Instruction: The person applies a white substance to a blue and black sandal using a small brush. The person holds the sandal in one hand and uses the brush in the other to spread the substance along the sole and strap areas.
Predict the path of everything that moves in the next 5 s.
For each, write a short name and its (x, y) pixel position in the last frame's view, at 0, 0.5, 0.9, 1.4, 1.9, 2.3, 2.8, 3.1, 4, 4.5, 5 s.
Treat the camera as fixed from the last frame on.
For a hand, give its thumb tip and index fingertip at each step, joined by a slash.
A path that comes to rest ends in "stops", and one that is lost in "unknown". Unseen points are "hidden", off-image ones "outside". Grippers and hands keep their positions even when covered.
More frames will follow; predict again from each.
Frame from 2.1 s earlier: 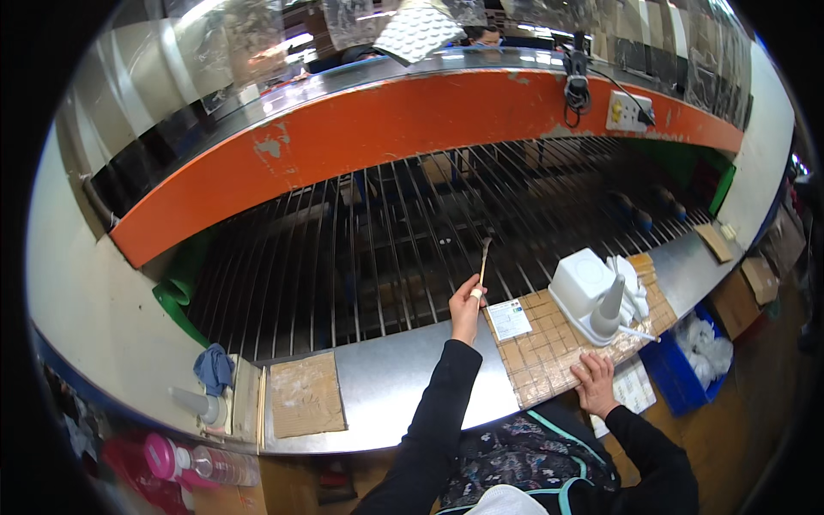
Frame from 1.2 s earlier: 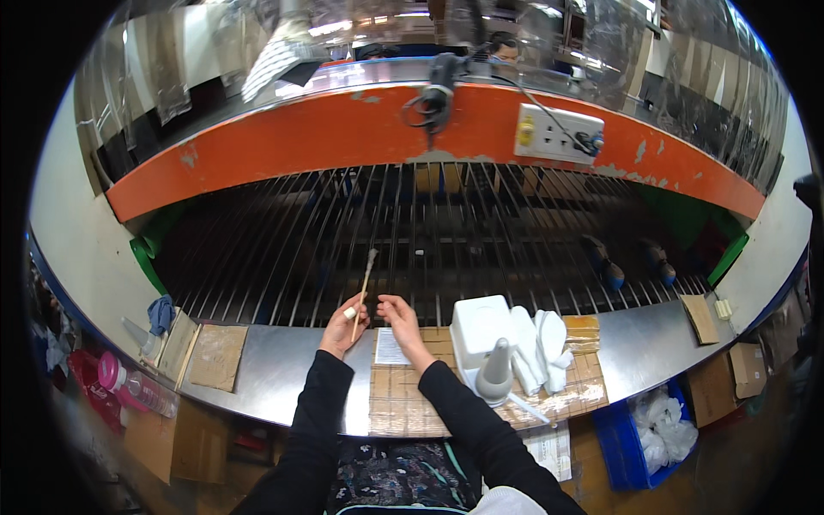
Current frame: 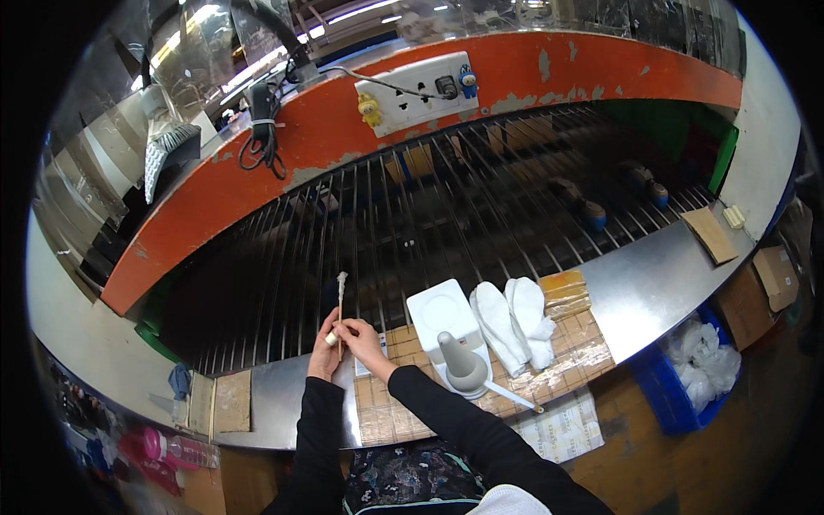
wooden stick brush with white swab tip: (340, 313) (381, 288) (380, 285) (360, 284) (367, 281) (364, 285) (369, 281) (385, 285) (374, 302) (378, 300) (382, 301)
left hand: (337, 327)/(336, 307) (359, 333)/(356, 312) (375, 326)/(376, 321) (377, 341)/(376, 331) (368, 332)/(372, 328) (378, 338)/(378, 331) (374, 331)/(378, 329) (380, 336)/(383, 334) (381, 338)/(379, 333) (379, 336)/(388, 335) (385, 338)/(387, 336)
right hand: (336, 325)/(337, 326) (371, 302)/(367, 305) (371, 307)/(365, 311) (363, 308)/(361, 315) (361, 312)/(359, 316) (365, 316)/(367, 320) (368, 311)/(366, 315) (378, 299)/(376, 297) (375, 308)/(376, 306) (384, 303)/(386, 305) (383, 301)/(383, 298)

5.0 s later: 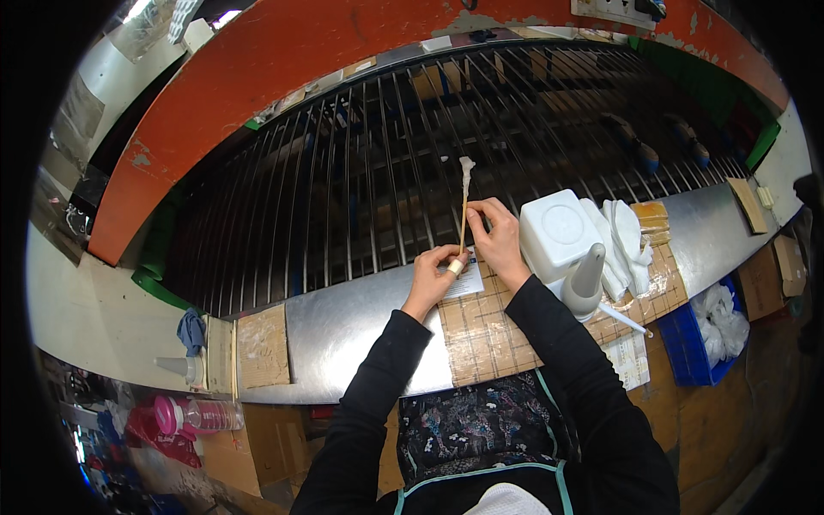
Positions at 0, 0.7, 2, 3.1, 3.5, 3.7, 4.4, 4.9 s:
left hand: (464, 255)/(464, 253) (463, 256)/(461, 250) (453, 250)/(453, 246) (452, 247)/(460, 243) (460, 252)/(459, 246) (460, 252)/(456, 246) (440, 242)/(437, 238) (444, 245)/(441, 243)
right hand: (472, 210)/(471, 207) (477, 206)/(477, 209) (460, 221)/(459, 217) (470, 211)/(467, 200) (474, 207)/(469, 201) (473, 208)/(468, 203) (447, 230)/(451, 240) (446, 236)/(453, 242)

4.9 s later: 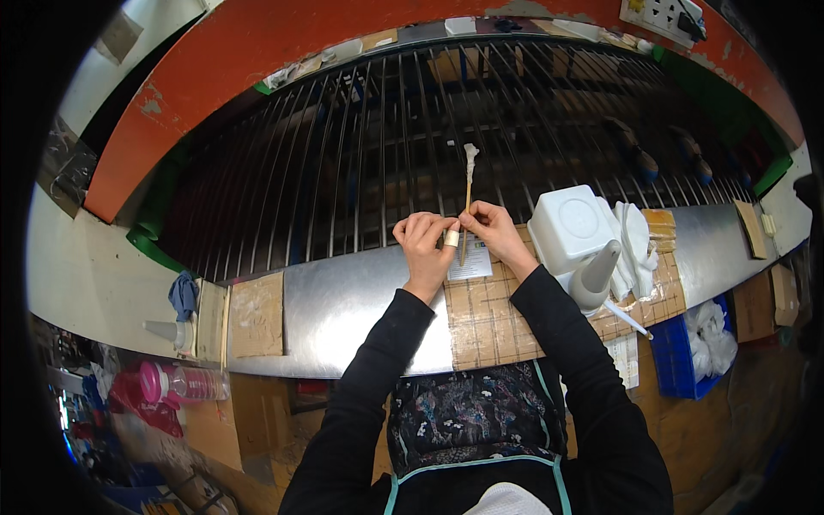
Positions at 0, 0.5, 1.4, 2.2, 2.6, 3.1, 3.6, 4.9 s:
wooden stick brush with white swab tip: (467, 203) (464, 205) (467, 207) (472, 205) (482, 198) stops

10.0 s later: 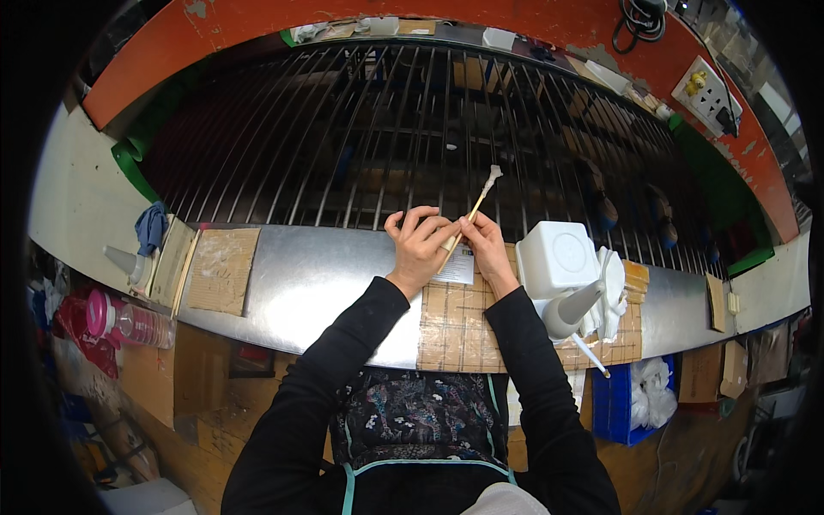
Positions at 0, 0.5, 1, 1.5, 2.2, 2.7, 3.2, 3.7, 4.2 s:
wooden stick brush with white swab tip: (471, 216) (474, 214) (472, 216) (471, 212) (481, 210) (471, 204) (456, 208) (469, 204) (455, 214)
left hand: (456, 233)/(453, 227) (457, 231)/(454, 227) (452, 231)/(451, 225) (450, 231)/(446, 229) (456, 233)/(454, 233) (429, 251)/(435, 224) (445, 266)/(438, 225) (440, 262)/(432, 223) (420, 245)/(420, 214)
right hand: (462, 218)/(456, 225) (462, 218)/(458, 225) (461, 220)/(457, 224) (456, 222)/(454, 225) (468, 211)/(464, 219) (452, 223)/(451, 221) (444, 229)/(445, 232) (460, 217)/(457, 228) (443, 235)/(442, 234)

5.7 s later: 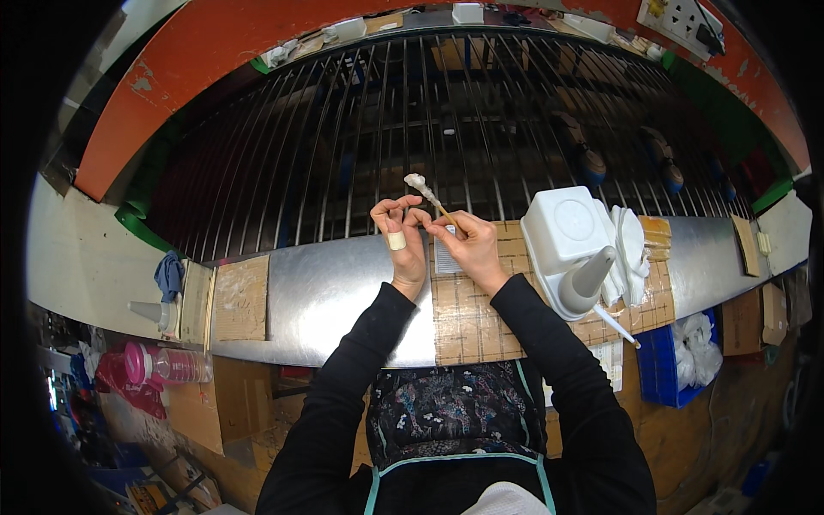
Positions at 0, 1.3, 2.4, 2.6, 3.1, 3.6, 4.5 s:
wooden stick brush with white swab tip: (440, 209) (430, 206) (475, 184) (470, 186) (457, 192) (482, 181) (223, 275)
left hand: (388, 218)/(398, 203) (378, 202)/(408, 195) (382, 198)/(417, 197) (384, 198)/(418, 198) (389, 198)/(422, 207) (470, 233)/(467, 223) (231, 310)/(228, 306)
right hand: (430, 228)/(437, 222) (436, 224)/(440, 225) (456, 205)/(458, 204) (452, 208)/(454, 208) (446, 212)/(450, 214) (479, 190)/(468, 192) (485, 181)/(471, 174)

